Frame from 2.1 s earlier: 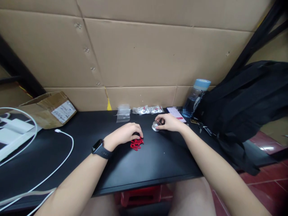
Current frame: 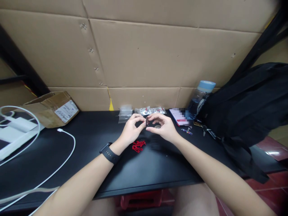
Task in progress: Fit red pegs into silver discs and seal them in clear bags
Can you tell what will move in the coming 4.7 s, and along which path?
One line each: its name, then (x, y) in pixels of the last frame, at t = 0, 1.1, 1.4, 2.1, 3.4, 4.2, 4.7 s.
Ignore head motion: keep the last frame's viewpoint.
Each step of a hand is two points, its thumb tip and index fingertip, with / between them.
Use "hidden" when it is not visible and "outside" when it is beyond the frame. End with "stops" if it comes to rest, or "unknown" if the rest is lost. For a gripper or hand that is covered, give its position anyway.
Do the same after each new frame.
silver disc: (147, 122) (152, 129) (148, 131) stops
silver disc: hidden hidden (157, 131) (158, 128) (147, 122) stops
red peg: (145, 122) (153, 127) (148, 129) (148, 129) hidden hidden hidden
red peg: hidden hidden (143, 145) (144, 127) (145, 122) stops
left hand: (147, 123)/(147, 123) (142, 131)/(143, 133) (144, 146)/(143, 144) (146, 129)/(143, 128) (147, 122)/(142, 116) stops
right hand: (147, 130)/(150, 122) (153, 125)/(153, 128) (152, 127)/(152, 126) (158, 133)/(156, 127) (148, 130)/(148, 117) (148, 130)/(148, 119) (149, 129)/(150, 118)

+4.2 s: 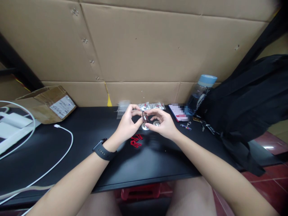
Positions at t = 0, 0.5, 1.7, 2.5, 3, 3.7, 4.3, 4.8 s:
left hand: (146, 117)/(140, 111) (146, 118)/(141, 113) (145, 119)/(142, 116) (144, 118)/(142, 117) (146, 119)/(141, 114) (146, 119)/(142, 115) (151, 123)/(149, 112) (144, 122)/(145, 113)
right hand: (146, 125)/(146, 114) (147, 124)/(149, 113) (149, 126)/(151, 114) (147, 126)/(149, 116) (148, 128)/(148, 118) (150, 118)/(149, 121) (152, 116)/(151, 120) (152, 116)/(152, 119)

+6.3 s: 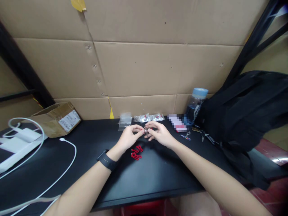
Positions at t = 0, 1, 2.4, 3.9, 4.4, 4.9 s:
silver disc: (147, 131) (154, 133) (149, 136) hidden hidden hidden
silver disc: (145, 130) (152, 132) (148, 135) hidden hidden hidden
red peg: hidden (153, 131) (146, 133) hidden hidden hidden
small clear zip bag: (123, 127) (141, 132) (138, 129) (141, 133) (141, 129) (142, 131)
left hand: (146, 131)/(145, 132) (144, 139)/(142, 142) (143, 143)/(145, 141) (136, 134)/(138, 138) (136, 131)/(137, 132) (137, 129)/(138, 129)
right hand: (147, 129)/(146, 127) (148, 139)/(148, 134) (145, 139)/(149, 138) (146, 129)/(145, 130) (147, 130)/(147, 131) (144, 134)/(142, 131)

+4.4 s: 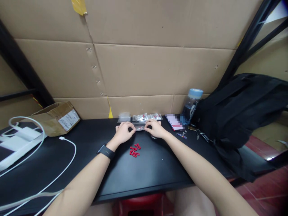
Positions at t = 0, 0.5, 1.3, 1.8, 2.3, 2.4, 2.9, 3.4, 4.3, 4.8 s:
silver disc: hidden hidden hidden hidden (154, 135) (154, 135) (154, 135) (154, 135) (154, 131) (150, 128)
red peg: hidden hidden hidden hidden hidden hidden hidden hidden (142, 146) (140, 135)
small clear zip bag: (140, 127) (140, 130) (139, 128) (139, 128) (139, 128) (141, 125) (156, 114) stops
left hand: (135, 130)/(135, 131) (136, 128)/(137, 128) (135, 129)/(135, 122) (134, 129)/(135, 121) (134, 129)/(135, 121) (135, 128)/(135, 122) (137, 142)/(137, 140) (137, 140)/(138, 142) (143, 145)/(143, 145) (142, 134)/(140, 134)
right hand: (145, 129)/(145, 130) (142, 133)/(140, 130) (143, 130)/(143, 124) (142, 130)/(142, 125) (143, 129)/(143, 126) (144, 127)/(144, 124) (156, 115)/(156, 110) (153, 124)/(150, 120) (153, 135)/(150, 129) (148, 133)/(146, 127)

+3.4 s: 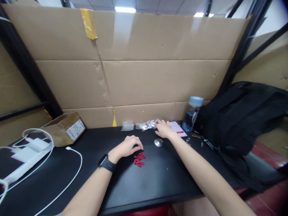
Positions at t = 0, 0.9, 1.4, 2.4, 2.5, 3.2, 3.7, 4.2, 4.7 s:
silver disc: (158, 143) (159, 139) (155, 137) (148, 137) (148, 138) (147, 137) (147, 136) (145, 135) (148, 136)
red peg: hidden (148, 155) (146, 144) (144, 136) (144, 137) (144, 136) (143, 135) (143, 135) (147, 136)
left hand: (142, 149)/(144, 151) (148, 154)/(149, 154) (147, 143)/(146, 143) (144, 135)/(143, 135) (143, 135)/(143, 134) (144, 136)/(144, 136) (143, 135)/(144, 136) (144, 136)/(145, 137) (146, 137)/(146, 137)
right hand: (157, 132)/(155, 127) (158, 143)/(155, 137) (153, 142)/(151, 136) (147, 143)/(146, 133) (147, 143)/(146, 133) (146, 142)/(146, 134) (146, 141)/(147, 134) (146, 140)/(147, 136) (148, 135)/(148, 140)

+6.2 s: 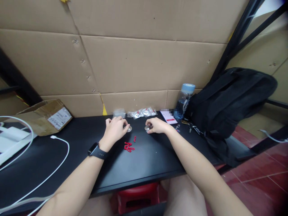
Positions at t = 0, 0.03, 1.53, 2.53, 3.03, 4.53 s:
silver disc: (148, 128) (148, 128) (134, 122) stops
red peg: (135, 139) (135, 139) (133, 122) (130, 122) (134, 122) (131, 122)
left hand: (130, 126)/(128, 129) (132, 127)/(128, 131) (133, 121)/(134, 121) (132, 121)/(133, 121) (133, 120)/(134, 120) (134, 123)/(131, 119)
right hand: (148, 134)/(146, 127) (148, 134)/(146, 127) (133, 128)/(136, 118) (133, 127)/(136, 121) (135, 121)/(135, 123) (135, 124)/(137, 121)

